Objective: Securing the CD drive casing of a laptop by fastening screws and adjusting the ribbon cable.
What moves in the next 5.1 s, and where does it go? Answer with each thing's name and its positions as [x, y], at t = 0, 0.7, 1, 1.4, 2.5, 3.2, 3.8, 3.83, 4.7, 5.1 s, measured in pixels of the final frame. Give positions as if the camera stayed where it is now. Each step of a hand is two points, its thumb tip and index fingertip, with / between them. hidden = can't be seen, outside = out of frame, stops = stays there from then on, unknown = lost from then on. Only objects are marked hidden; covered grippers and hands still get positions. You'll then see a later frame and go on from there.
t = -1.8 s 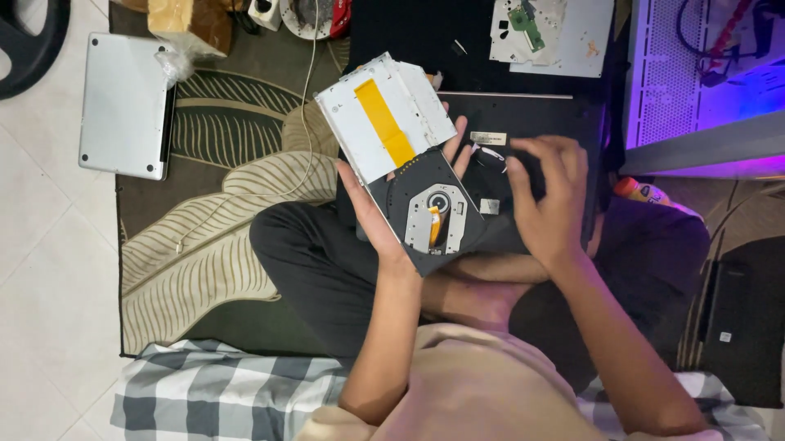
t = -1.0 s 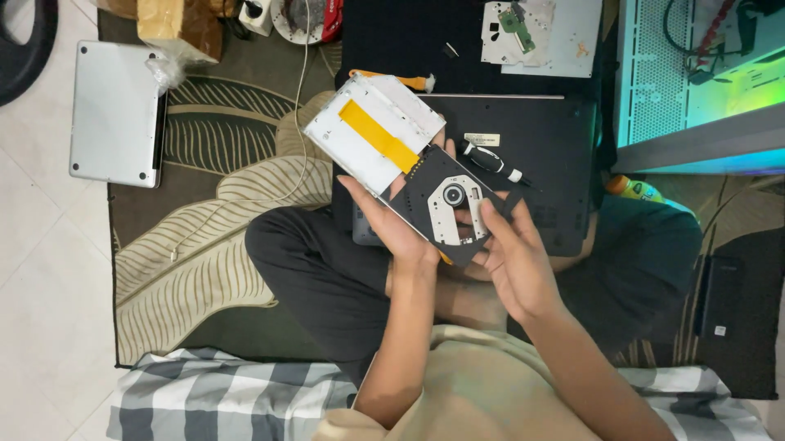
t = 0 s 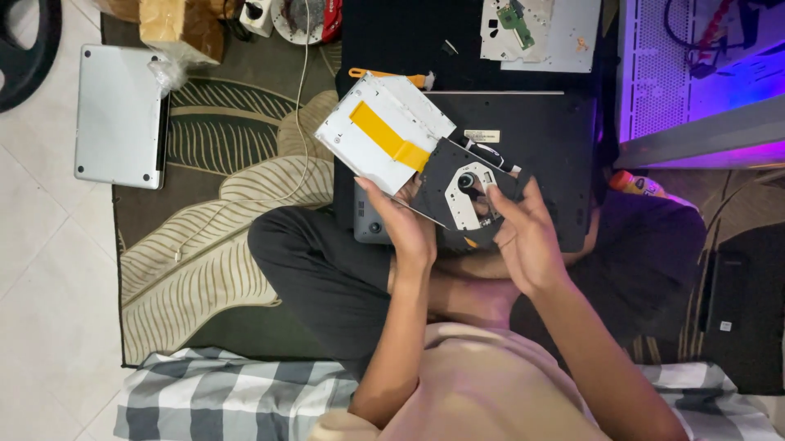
opened CD drive with silver casing, black tray and yellow ribbon cable: [422, 164] [433, 171] [437, 170] [433, 174] [436, 194] [437, 197] [443, 194] [443, 194] [451, 189] [448, 188]
left hand: [350, 170]/[400, 134] [397, 180]/[374, 151] [398, 174]/[382, 149] [384, 180]/[370, 163] [462, 166]/[464, 174] [435, 155]/[434, 167] [425, 239]/[420, 217] [424, 239]/[421, 218] [394, 232]/[390, 220] [379, 217]/[377, 213]
right hand: [493, 180]/[497, 167] [511, 166]/[508, 162] [514, 148]/[506, 158] [513, 150]/[509, 156] [507, 157]/[490, 163] [518, 159]/[498, 160] [530, 159]/[507, 163] [529, 159]/[505, 164] [537, 159]/[514, 166] [543, 160]/[525, 164]

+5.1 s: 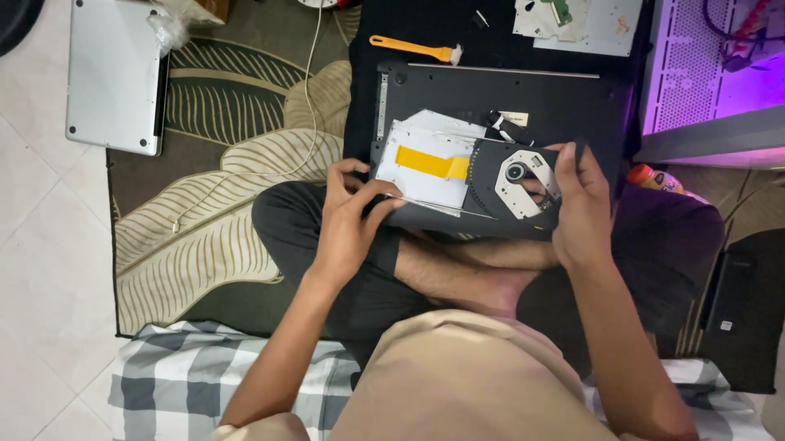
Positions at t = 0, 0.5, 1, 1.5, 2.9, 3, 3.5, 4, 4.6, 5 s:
opened CD drive with silver casing, black tray and yellow ribbon cable: [470, 170] [462, 170] [471, 163] [476, 168] [479, 179] [478, 180] [482, 184] [478, 182] [471, 170] [467, 159]
left hand: [397, 196]/[395, 193] [390, 195]/[377, 194] [394, 191]/[371, 166] [394, 194]/[370, 170] [430, 214]/[391, 182] [434, 216]/[392, 182] [435, 223]/[391, 196] [420, 219]/[385, 192] [418, 203]/[380, 178] [415, 188]/[381, 162]
right hand: [573, 147]/[551, 149] [564, 150]/[542, 155] [571, 150]/[543, 159] [584, 151]/[559, 155] [581, 160]/[564, 160] [583, 162]/[566, 163] [596, 165]/[575, 167] [553, 177]/[567, 172] [569, 151]/[541, 160] [543, 160]/[536, 155]

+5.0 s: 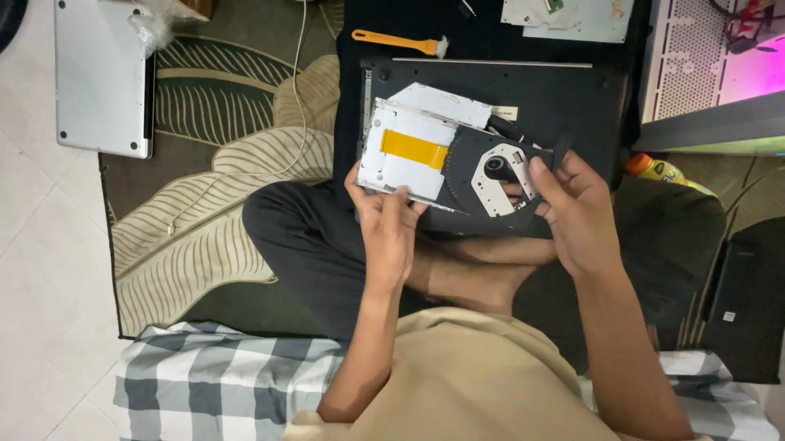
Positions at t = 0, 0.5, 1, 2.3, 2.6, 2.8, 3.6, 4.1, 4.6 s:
opened CD drive with silver casing, black tray and yellow ribbon cable: [453, 158] [453, 159] [442, 153] [435, 165] [441, 161] [442, 161] [444, 161] [450, 162] [465, 159]
left hand: [402, 189]/[366, 162] [401, 188]/[366, 159] [396, 183]/[358, 151] [348, 192]/[398, 166] [337, 187]/[357, 150] [338, 188]/[356, 152] [380, 186]/[371, 157] [410, 199]/[381, 166] [419, 196]/[392, 157]
right hand: [529, 159]/[523, 153] [522, 159]/[512, 160] [540, 166]/[565, 134] [407, 221]/[393, 211] [421, 216]/[406, 209] [420, 212]/[404, 209] [430, 211]/[421, 200] [513, 184]/[549, 175] [522, 190]/[548, 149]

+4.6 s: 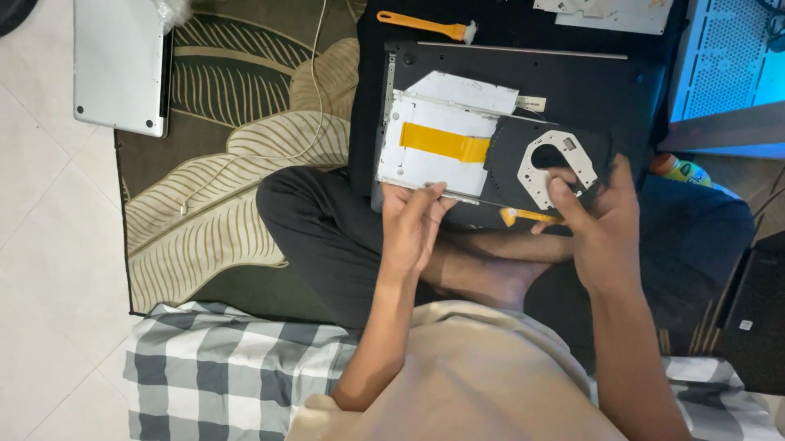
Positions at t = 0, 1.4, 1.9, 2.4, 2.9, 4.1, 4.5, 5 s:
opened CD drive with silver casing, black tray and yellow ribbon cable: [491, 149] [520, 166] [518, 163] [515, 157] [519, 158] [508, 171] [500, 180] [507, 163]
left hand: [440, 185]/[413, 145] [397, 158]/[412, 135] [398, 159]/[414, 133] [428, 168]/[414, 156] [444, 183]/[407, 146] [440, 187]/[401, 151] [438, 191]/[402, 158] [440, 188]/[400, 157]
right hand: [550, 183]/[579, 142] [618, 197]/[670, 172] [614, 191]/[666, 159] [607, 189]/[660, 152] [618, 185]/[709, 143] [605, 193]/[645, 173] [591, 196]/[623, 181] [603, 199]/[652, 169]

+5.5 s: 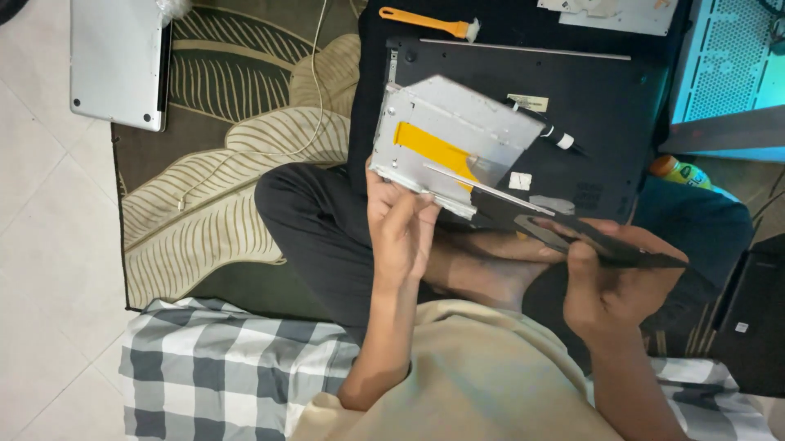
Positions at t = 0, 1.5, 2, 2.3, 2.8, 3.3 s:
opened CD drive with silver casing, black tray and yellow ribbon cable: [491, 184] [508, 169] [508, 165] [513, 164] [506, 164] [495, 164]
left hand: [430, 194]/[396, 144] [369, 161]/[397, 115] [372, 155]/[401, 115] [371, 156]/[397, 113] [369, 158]/[397, 114] [346, 154]/[370, 112]
right hand: [579, 243]/[618, 237] [600, 207]/[640, 192] [608, 208]/[652, 189] [613, 197]/[660, 167] [600, 193]/[652, 166] [591, 197]/[625, 175]

